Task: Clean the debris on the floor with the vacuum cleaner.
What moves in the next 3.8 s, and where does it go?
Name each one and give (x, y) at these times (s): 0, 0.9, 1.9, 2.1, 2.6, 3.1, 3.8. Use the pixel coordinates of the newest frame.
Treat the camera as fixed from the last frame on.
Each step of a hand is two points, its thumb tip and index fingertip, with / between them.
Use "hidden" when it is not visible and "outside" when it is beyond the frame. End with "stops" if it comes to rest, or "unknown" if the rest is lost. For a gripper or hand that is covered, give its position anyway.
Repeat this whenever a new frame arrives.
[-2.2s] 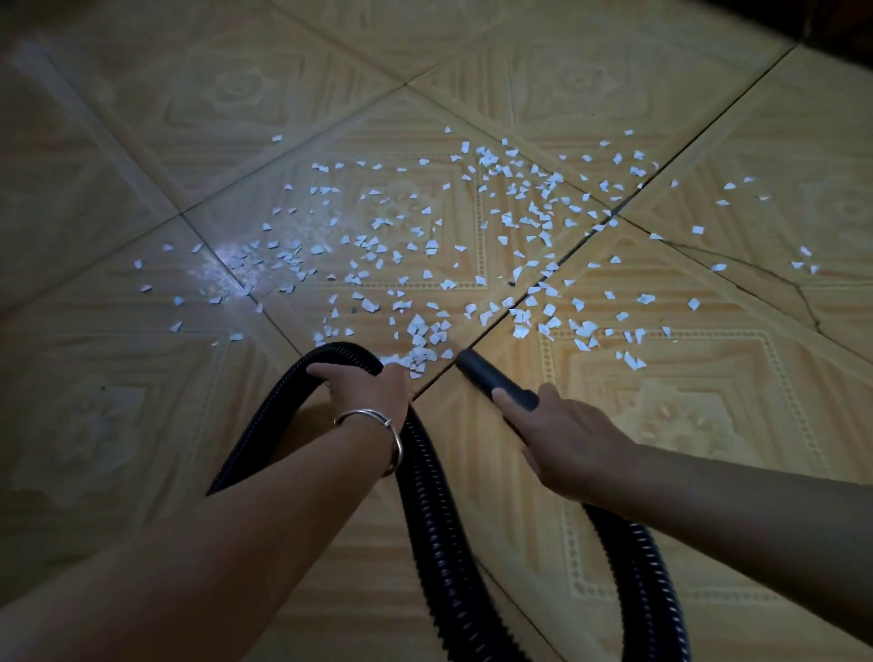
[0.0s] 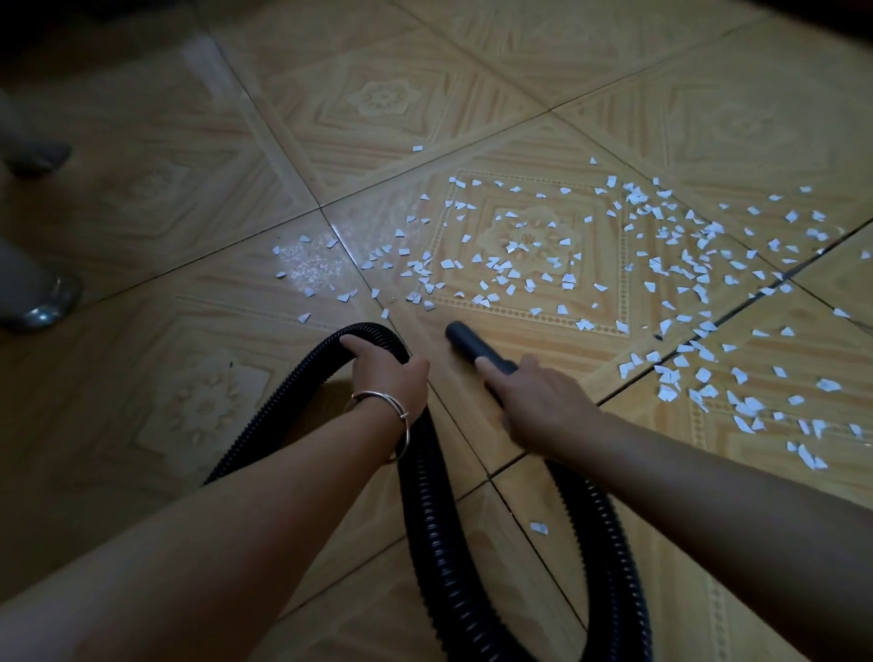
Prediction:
black ribbed vacuum hose with nozzle: (435, 525) (388, 496) (367, 477) (364, 469) (332, 480) (293, 463) (285, 425)
left hand: (415, 357)/(361, 338) (362, 344)/(298, 327) (337, 332)/(292, 319) (319, 322)/(263, 306) (308, 329)/(258, 300) (279, 319)/(234, 293) (264, 282)/(231, 269)
right hand: (502, 400)/(474, 343) (448, 352)/(424, 308) (404, 332)/(383, 301) (432, 307)/(416, 270) (364, 350)/(332, 316) (313, 323)/(300, 302) (294, 268)/(287, 252)

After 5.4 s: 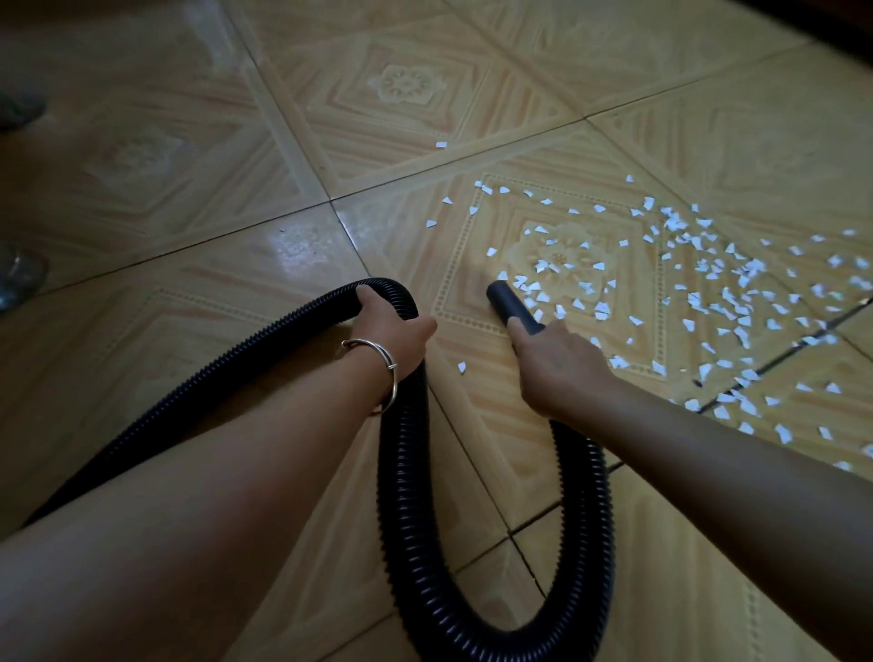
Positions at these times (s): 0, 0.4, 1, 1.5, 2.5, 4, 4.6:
black ribbed vacuum hose with nozzle: (405, 505) (445, 493) (441, 502) (467, 543) (483, 551) (476, 558) (513, 589)
left hand: (426, 316)/(378, 294) (447, 317)/(402, 295) (469, 325)/(407, 308) (502, 347)/(430, 310) (563, 361)/(483, 320) (580, 362)/(518, 319) (615, 399)/(547, 340)
right hand: (533, 358)/(516, 310) (580, 339)/(572, 298) (538, 339)/(524, 300) (600, 402)/(580, 351) (645, 457)/(627, 390) (679, 498)/(669, 425) (738, 537)/(729, 465)

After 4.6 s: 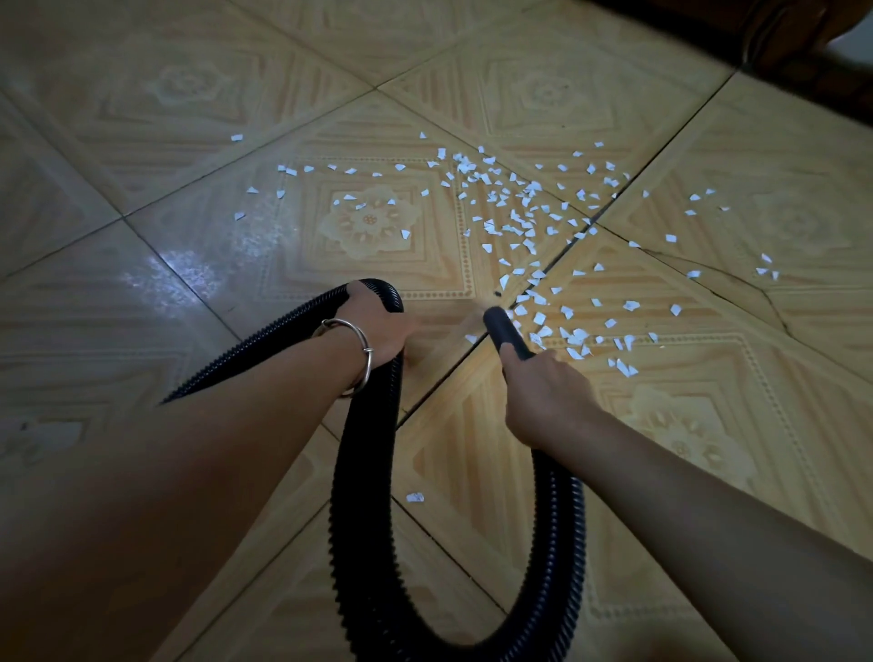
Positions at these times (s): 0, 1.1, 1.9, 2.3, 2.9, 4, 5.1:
black ribbed vacuum hose with nozzle: (362, 505) (328, 576) outside (433, 629) (549, 535) (575, 473) (439, 405)
left hand: (410, 320)/(351, 289) (397, 354)/(342, 327) (414, 457)/(358, 381) (454, 386)/(382, 336) (537, 327)/(471, 303) (560, 295)/(495, 273) (477, 264)/(435, 245)
right hand: (522, 396)/(512, 346) (469, 447)/(431, 382) (547, 608)/(485, 527) (578, 484)/(538, 410) (700, 418)/(643, 380) (729, 373)/(699, 324) (558, 335)/(524, 288)

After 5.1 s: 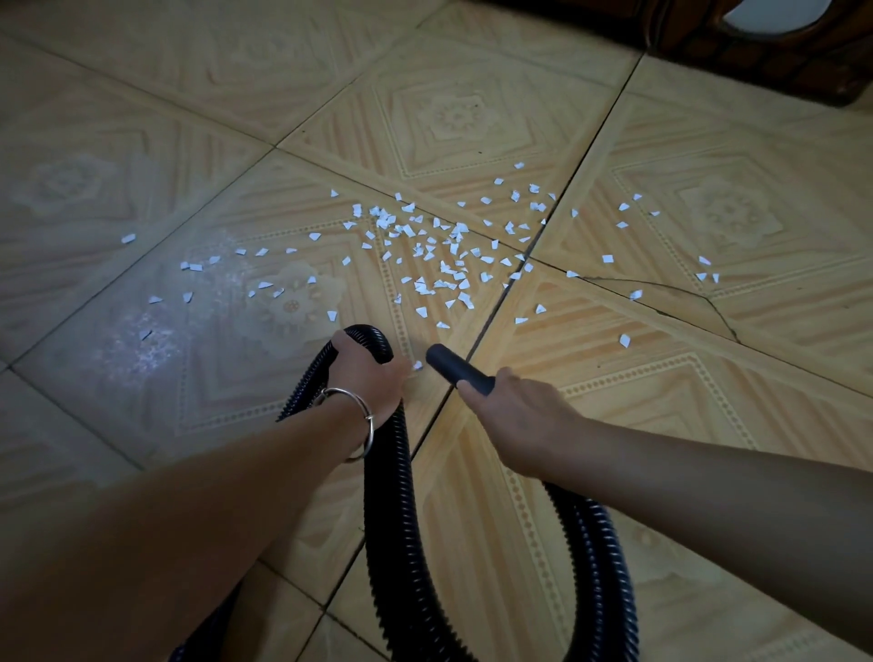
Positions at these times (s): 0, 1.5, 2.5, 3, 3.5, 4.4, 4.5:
black ribbed vacuum hose with nozzle: (391, 532) (547, 472) (581, 421) (633, 389) (680, 360) (664, 325) (660, 319)
left hand: (405, 358)/(359, 340) (580, 317)/(518, 317) (591, 286)/(573, 287) unknown
right hand: (504, 421)/(461, 370) (703, 352)/(676, 318) (756, 330)/(739, 308) unknown

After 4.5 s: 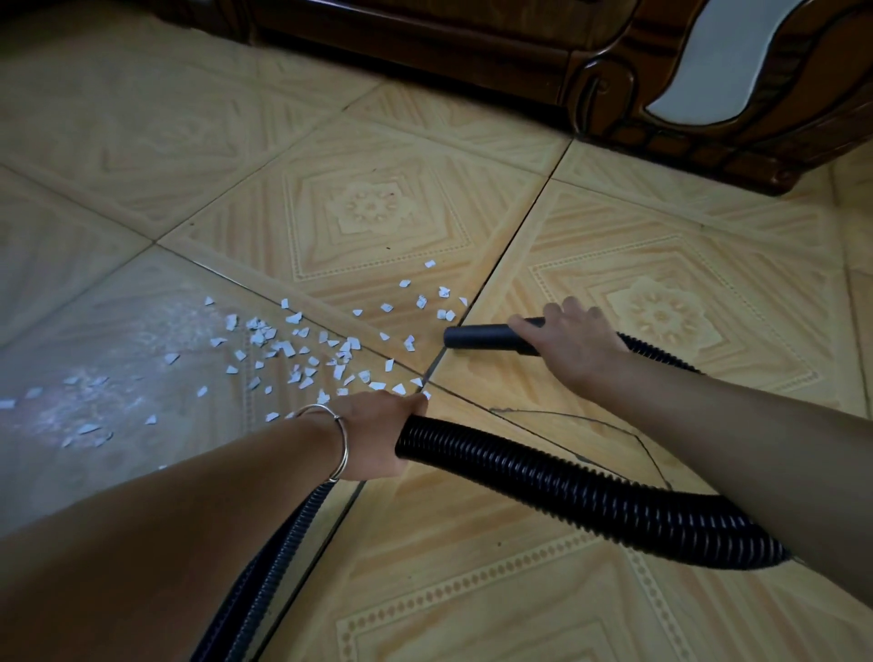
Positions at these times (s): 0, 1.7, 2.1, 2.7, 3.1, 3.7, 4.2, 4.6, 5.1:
black ribbed vacuum hose with nozzle: (566, 493) (493, 585) (460, 597) (409, 616) (408, 650) (415, 537) (452, 487) (468, 443) (451, 473)
left hand: (405, 445)/(408, 431) (324, 520)/(347, 488) unknown
right hand: (549, 341)/(512, 307) (499, 396)/(449, 361) unknown

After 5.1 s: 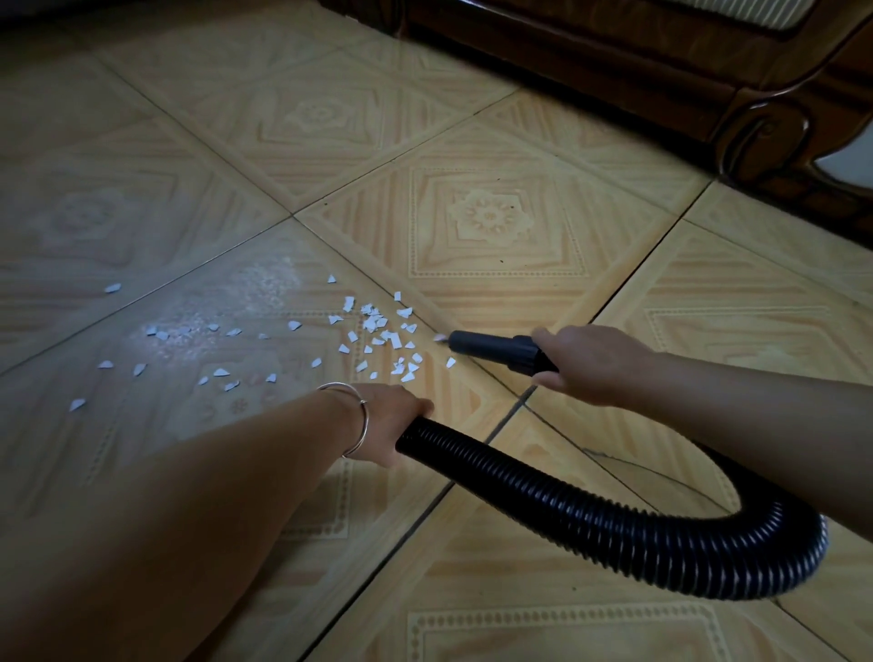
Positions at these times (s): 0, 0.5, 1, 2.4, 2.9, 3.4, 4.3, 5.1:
black ribbed vacuum hose with nozzle: (546, 506) (493, 537) (483, 559) (442, 542) (445, 514) (430, 507) (370, 459) (337, 538)
left hand: (398, 446)/(409, 432) (349, 461)/(363, 444) (340, 474)/(359, 458) (298, 448)/(320, 433) (292, 441)/(316, 421) (290, 435)/(310, 422) (228, 416)/(254, 398) (200, 446)/(229, 425)
right hand: (529, 369)/(538, 340) (472, 401)/(477, 370) (474, 418)/(480, 385) (447, 373)/(463, 349) (420, 355)/(434, 329) (395, 385)/(401, 359) (344, 326)/(354, 303) (322, 378)/(335, 352)

